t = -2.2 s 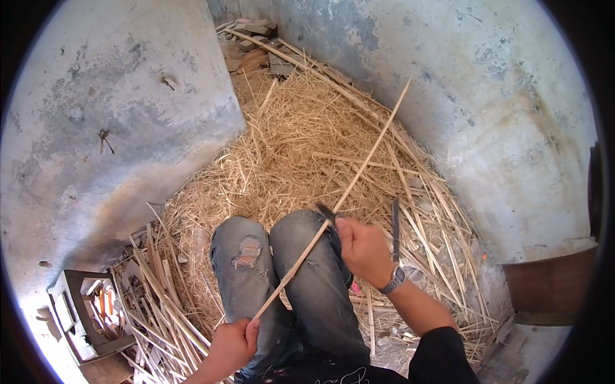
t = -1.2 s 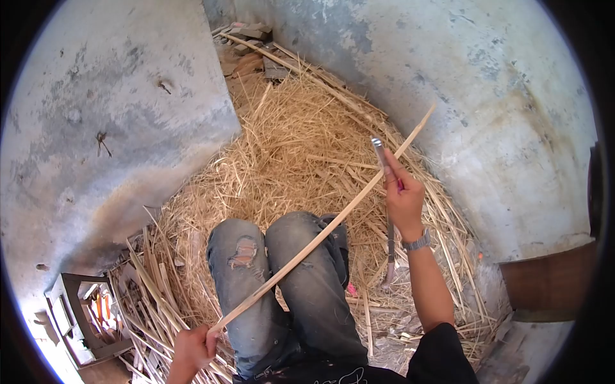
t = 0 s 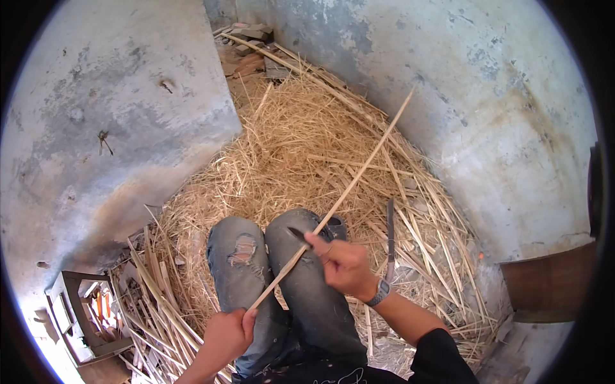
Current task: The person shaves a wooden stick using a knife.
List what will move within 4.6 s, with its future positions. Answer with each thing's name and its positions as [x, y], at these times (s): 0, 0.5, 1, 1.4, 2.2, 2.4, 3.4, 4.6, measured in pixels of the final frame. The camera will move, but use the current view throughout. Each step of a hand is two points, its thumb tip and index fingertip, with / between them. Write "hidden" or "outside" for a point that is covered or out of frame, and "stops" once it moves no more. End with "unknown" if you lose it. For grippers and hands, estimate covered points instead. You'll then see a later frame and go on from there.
long pale wooden stick: [324, 222] [320, 223] [310, 237] [306, 243] [327, 228] [328, 225] [327, 224] [326, 220]
knife with pink handle: [311, 245] [341, 200] [368, 173] [355, 194] [348, 206] [327, 231] [327, 236] [302, 271]
left hand: [252, 312]/[243, 327] [238, 320]/[230, 341] [211, 334]/[202, 350] [211, 338]/[204, 353] [252, 314]/[237, 324] [254, 314]/[239, 323] [254, 314]/[240, 326] [260, 317]/[251, 331]
right hand: [323, 254]/[309, 234] [351, 211]/[339, 189] [372, 174]/[368, 156] [357, 198]/[351, 179] [351, 223]/[341, 203] [337, 236]/[327, 216] [327, 251]/[318, 226] [315, 284]/[302, 264]

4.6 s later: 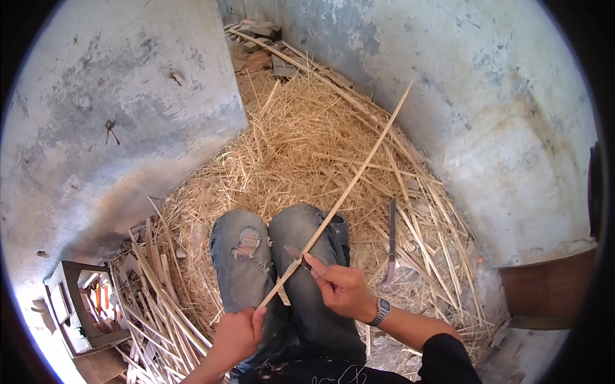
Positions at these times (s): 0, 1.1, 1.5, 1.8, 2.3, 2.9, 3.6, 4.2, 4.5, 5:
long pale wooden stick: [332, 215] [338, 211] [340, 213] [342, 212] [339, 212] [341, 212] [342, 217] [320, 245] [307, 250] [296, 253]
knife with pink handle: [307, 264] [332, 255] [323, 252] [318, 254] [308, 284] [383, 200] [318, 256] [377, 209] [405, 186] [407, 186]
left hand: [263, 309]/[254, 324] [273, 305]/[260, 318] [277, 307]/[262, 317] [278, 307]/[263, 316] [273, 300]/[263, 317] [274, 302]/[262, 319] [279, 306]/[263, 320] [216, 340]/[203, 346] [192, 343]/[180, 348] [169, 338]/[161, 339]
right hand: [319, 277]/[307, 257] [317, 268]/[323, 250] [312, 257]/[322, 258] [311, 259]/[324, 263] [310, 295]/[318, 294] [385, 205]/[386, 214] [323, 257]/[330, 270] [353, 214]/[370, 225] [385, 180]/[395, 196] [388, 180]/[394, 189]

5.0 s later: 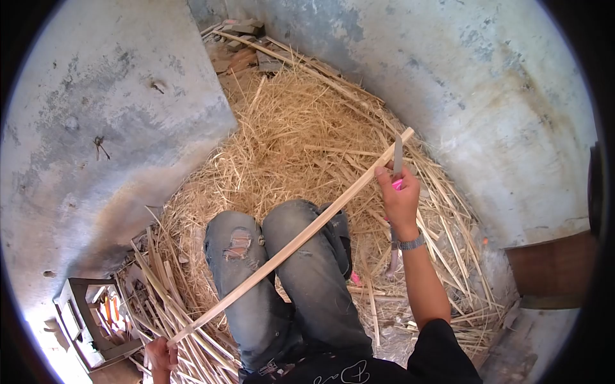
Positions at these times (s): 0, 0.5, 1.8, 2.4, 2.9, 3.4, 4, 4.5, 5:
long pale wooden stick: [288, 251] [294, 246] [295, 241] [294, 239] [291, 239] [284, 237] stops
knife with pink handle: [398, 173] [348, 196] [353, 164] [334, 176] [320, 195] [298, 226] [323, 169] [319, 167] [309, 191]
left hand: [175, 344]/[167, 346] [240, 321]/[232, 304] [246, 315]/[245, 299] [247, 312]/[246, 297] [245, 311]/[244, 297] [248, 309]/[245, 294] stops
right hand: [376, 168]/[385, 177] [331, 200]/[341, 198] [351, 170]/[351, 183] [338, 175]/[339, 188] [325, 195]/[328, 207] [304, 226]/[306, 229] [319, 177]/[325, 189] [319, 168]/[326, 183] [312, 194]/[320, 208]

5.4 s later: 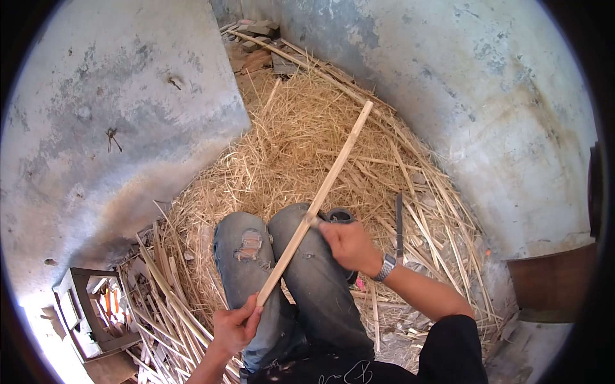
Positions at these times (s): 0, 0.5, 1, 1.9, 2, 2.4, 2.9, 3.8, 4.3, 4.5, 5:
long pale wooden stick: [298, 238] [300, 235] [301, 234] [303, 236] [303, 234] [304, 236] [304, 236] [313, 223] [317, 216] [313, 218] [313, 223]
knife with pink handle: [320, 225] [328, 221] [303, 248] [317, 212] [303, 245] [319, 204] [315, 212] [333, 204] [346, 171] [326, 195] [328, 223]
left hand: [259, 309]/[255, 296] [260, 308]/[256, 297] [264, 306]/[261, 292] [267, 305]/[264, 293] [270, 303]/[265, 288] [271, 304]/[266, 289] [275, 305]/[270, 289] [292, 286]/[285, 270] [294, 285]/[285, 266] [293, 284]/[286, 266] [288, 292]/[281, 271]
right hand: [324, 225]/[329, 237] [320, 238]/[333, 251] [294, 258]/[299, 250] [319, 215]/[323, 224] [309, 244]/[319, 252] [326, 203]/[332, 213] [323, 216]/[327, 225] [330, 221]/[334, 229] [350, 172]/[350, 185] [331, 195]/[335, 207] [332, 223]/[337, 237]

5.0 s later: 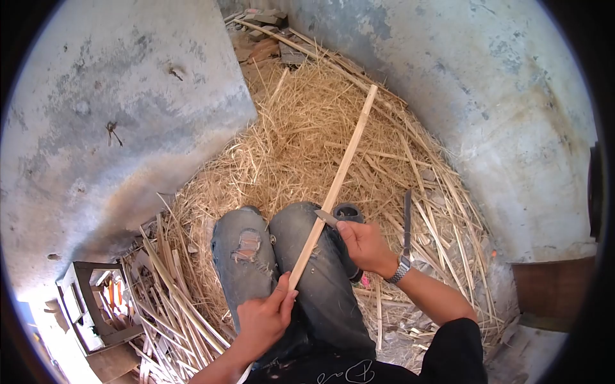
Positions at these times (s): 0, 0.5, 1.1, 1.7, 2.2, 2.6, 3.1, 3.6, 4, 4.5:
long pale wooden stick: [320, 224] [318, 235] [328, 227] [335, 222] [327, 204] [338, 190] [328, 207] [337, 221] [349, 216] [325, 177]
knife with pink handle: [336, 224] [347, 184] [328, 246] [348, 199] [341, 266] [344, 220] [404, 216] [363, 180] [345, 235] [340, 276]
left hand: [292, 295]/[285, 273] [260, 340]/[267, 335] [280, 325]/[289, 321] [293, 310]/[306, 308] [306, 276]/[321, 278] [309, 284]/[309, 278] [291, 277]/[307, 283] [285, 319]/[287, 320] [296, 311]/[296, 311] [286, 298]/[291, 298]
right hand: [340, 225]/[345, 238] [349, 186]/[348, 197] [331, 244]/[329, 252] [353, 197]/[351, 209] [341, 263]/[338, 276] [326, 229]/[333, 229] [388, 221]/[395, 221] [365, 181]/[363, 195] [352, 234]/[354, 245] [337, 289]/[349, 296]

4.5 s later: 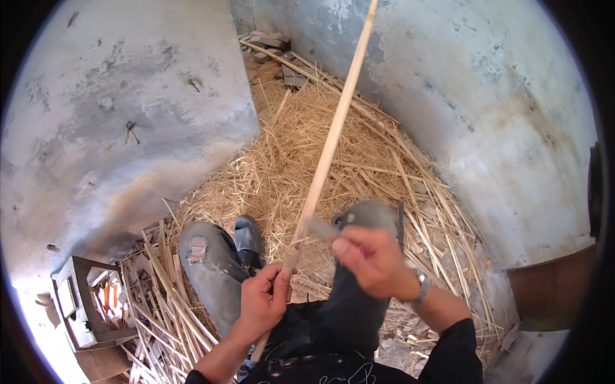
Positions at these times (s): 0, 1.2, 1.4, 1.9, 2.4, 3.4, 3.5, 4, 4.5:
long pale wooden stick: [324, 168] [354, 140] [365, 144] [359, 161] [353, 153] [377, 165] [383, 167] [388, 177] [385, 176]
knife with pink handle: [337, 237] [391, 111] [409, 105] [392, 119] [322, 210] [431, 119] [440, 119] [451, 124] [456, 125]
left hand: [289, 271]/[294, 275] [301, 224]/[308, 228] [296, 230]/[305, 243] [301, 221]/[321, 231] [293, 200]/[325, 205] [312, 254]/[323, 231] [316, 257]/[328, 234] [326, 254]/[339, 238] [324, 256]/[334, 243]
right hand: [335, 245]/[345, 258] [365, 110]/[365, 123] [392, 98]/[383, 109] [394, 119]/[392, 134] [329, 209]/[337, 215] [414, 111]/[412, 121] [425, 110]/[422, 120] [439, 110]/[428, 123] [440, 111]/[442, 109]

